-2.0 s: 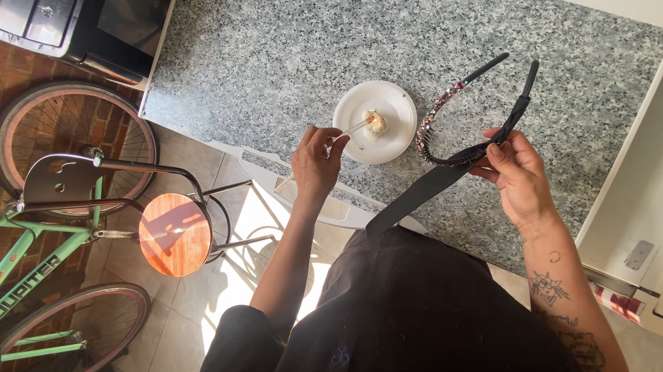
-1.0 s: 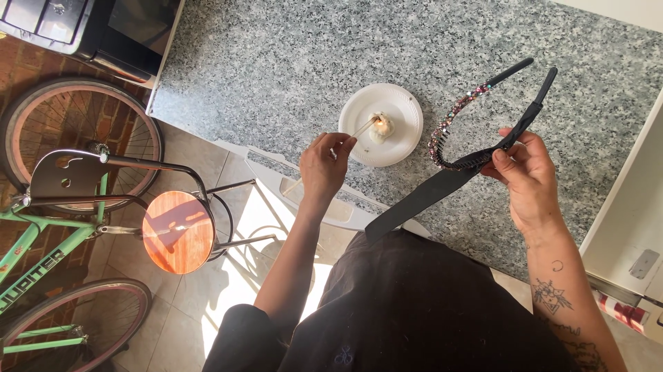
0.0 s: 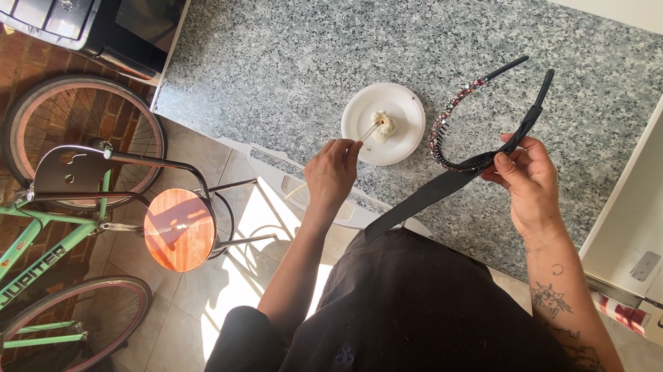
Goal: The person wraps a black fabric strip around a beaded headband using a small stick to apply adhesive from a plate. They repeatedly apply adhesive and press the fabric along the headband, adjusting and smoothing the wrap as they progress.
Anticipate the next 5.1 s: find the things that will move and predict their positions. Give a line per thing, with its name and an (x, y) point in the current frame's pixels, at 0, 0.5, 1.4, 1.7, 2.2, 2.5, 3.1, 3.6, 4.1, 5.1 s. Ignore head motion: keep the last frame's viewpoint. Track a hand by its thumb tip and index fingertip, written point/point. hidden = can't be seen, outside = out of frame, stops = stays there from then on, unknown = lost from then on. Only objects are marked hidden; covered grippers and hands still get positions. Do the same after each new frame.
beaded headband with black fabric strip: (464, 167) (464, 168) (464, 167) (468, 170) (466, 161) (455, 163) (448, 168) (458, 173) (470, 181) (474, 181)
thin translucent glue stick: (342, 157) (343, 157) (344, 159) (341, 158) (345, 158) (340, 159) (348, 161) (407, 165) (432, 156) (422, 158)
left hand: (358, 143)/(354, 147) (357, 143)/(353, 149) (359, 142)/(355, 150) (355, 139)/(358, 149) (357, 141)/(364, 149) (349, 143)/(352, 149) (358, 150)/(359, 149) (432, 157)/(430, 157) (460, 161)/(462, 157) (453, 169)/(457, 161)
right hand: (499, 158)/(503, 138) (499, 158)/(504, 140) (508, 151)/(505, 143) (509, 149)/(516, 134) (505, 145)/(512, 140) (500, 145)/(503, 137) (494, 146)/(499, 141) (503, 145)/(509, 143) (523, 143)/(524, 143) (529, 149)/(527, 142)

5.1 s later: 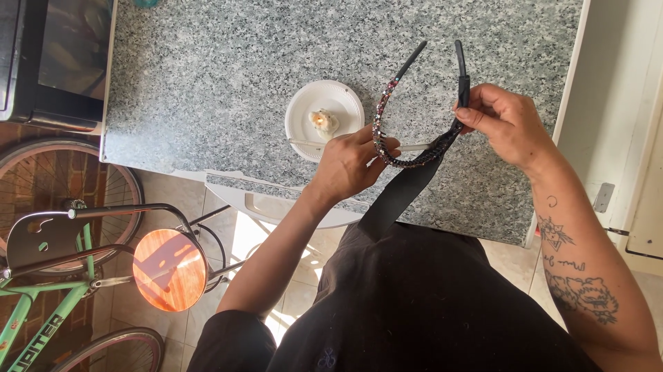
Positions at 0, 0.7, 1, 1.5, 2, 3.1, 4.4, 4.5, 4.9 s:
beaded headband with black fabric strip: (421, 159) (420, 164) (420, 165) (421, 162) (422, 163) (401, 165) (426, 156) (426, 157) (433, 158)
thin translucent glue stick: (363, 148) (351, 164) (345, 169) (330, 177) (323, 183) hidden (238, 118) stops
left hand: (394, 152)/(396, 144) (386, 163)/(377, 170) (380, 166)/(370, 176) (378, 170)/(373, 174) (378, 173)/(370, 174) (208, 142)/(221, 144) (440, 189)/(437, 167) (445, 182)/(445, 163) (444, 176)/(447, 163)
right hand: (461, 118)/(458, 111) (464, 118)/(462, 110) (463, 119)/(463, 111) (466, 118)/(466, 110) (469, 119)/(474, 114) (439, 126)/(442, 113) (494, 141)/(500, 131) (496, 143)/(499, 133) (496, 149)/(501, 137)

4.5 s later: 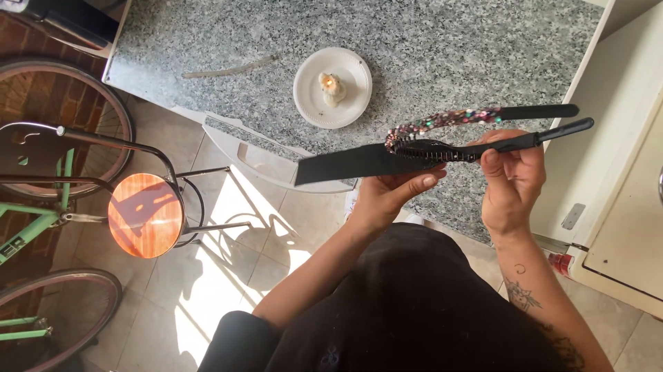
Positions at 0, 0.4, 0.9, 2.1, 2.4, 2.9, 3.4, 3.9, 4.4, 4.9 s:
beaded headband with black fabric strip: (420, 153) (428, 157) (425, 162) (411, 178) (411, 183) (412, 193) (421, 185) (457, 171) (397, 174) (397, 174)
left hand: (433, 181)/(437, 163) (433, 174)/(438, 162) (431, 177)/(431, 150) (433, 193)/(430, 174) (436, 196)/(434, 172) (439, 206)/(439, 184) (420, 202)/(411, 184) (386, 245)/(378, 248) (396, 245)/(390, 263) (225, 287)/(235, 274)
right hand: (489, 151)/(494, 143) (488, 157)/(495, 147) (481, 162)/(488, 151) (467, 168)/(472, 163) (466, 170)/(470, 166) (469, 185)/(468, 173) (447, 204)/(458, 184) (476, 184)/(485, 173) (472, 169)/(490, 129) (471, 199)/(485, 176)

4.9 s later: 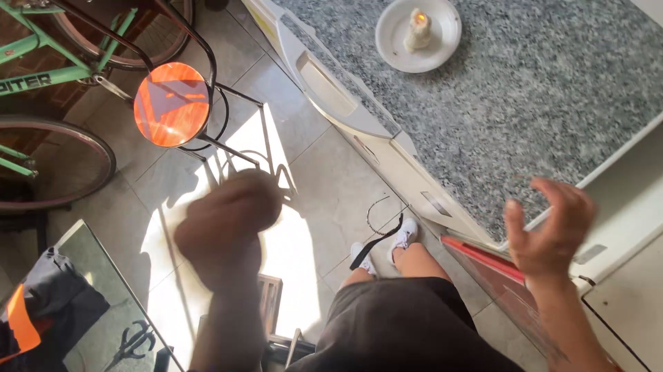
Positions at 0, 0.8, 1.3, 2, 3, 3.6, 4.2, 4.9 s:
beaded headband with black fabric strip: (383, 229) (383, 229) (474, 138) outside hidden hidden hidden hidden
left hand: (253, 207)/(267, 197) (350, 155)/(346, 178) (365, 171)/(364, 176) (449, 118)/(459, 110) (529, 81)/(540, 76) (528, 84)/(543, 71) (531, 49)/(548, 56) (561, 53)/(561, 52)
right hand: (515, 201)/(538, 183) (423, 206)/(425, 199) (445, 174)/(461, 182) (484, 176)/(477, 176) (562, 137)/(530, 154) (569, 135)/(533, 152) (565, 108)/(541, 134) (552, 119)/(524, 131)

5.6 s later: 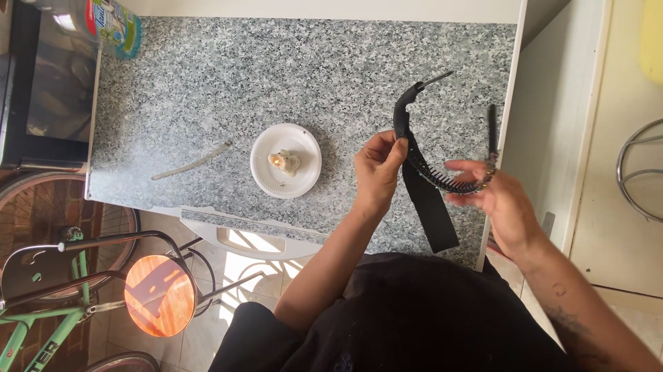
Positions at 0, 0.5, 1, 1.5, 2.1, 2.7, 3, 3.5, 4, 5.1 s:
beaded headband with black fabric strip: (430, 177) (458, 180) (460, 177) (477, 179) (476, 177) (460, 176) (462, 176) (473, 169) (461, 171) (464, 175)
left hand: (408, 140)/(407, 140) (427, 146)/(427, 141) (425, 150)/(425, 144) (437, 160)/(439, 147) (446, 160)/(444, 146) (423, 144)/(429, 136) (429, 141)/(433, 136) (385, 178)/(397, 186) (419, 164)/(431, 161) (444, 171)/(440, 163)
right hand: (477, 164)/(451, 158) (418, 196)/(438, 141) (442, 185)/(451, 150) (462, 183)/(460, 162) (466, 174)/(468, 159) (449, 173)/(456, 159) (450, 172)/(454, 160) (460, 163)/(464, 149) (443, 164)/(446, 151) (445, 178)/(456, 165)

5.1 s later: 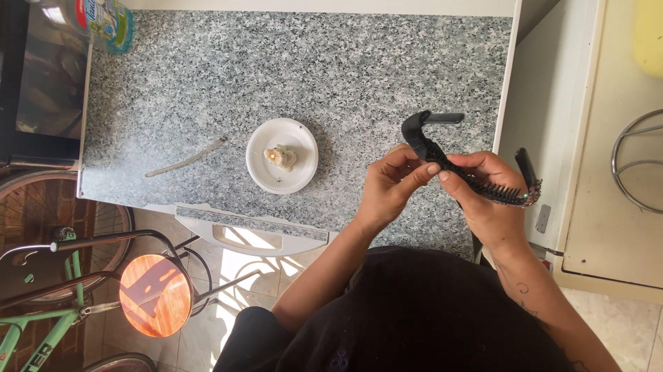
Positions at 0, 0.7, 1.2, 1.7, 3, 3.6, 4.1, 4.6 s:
beaded headband with black fabric strip: (458, 173) (460, 176) (455, 178) (451, 177) (441, 172) stops
left hand: (438, 169)/(434, 161) (432, 166)/(431, 163) (441, 173)/(437, 170) (441, 174)/(439, 176) (425, 171)/(427, 160) (428, 172)/(425, 168) (408, 158)/(409, 153) (401, 153)/(403, 146)
right hand: (439, 176)/(450, 163) (442, 179)/(453, 166) (438, 181)/(447, 170) (432, 182)/(444, 169) (426, 176)/(436, 162) stops

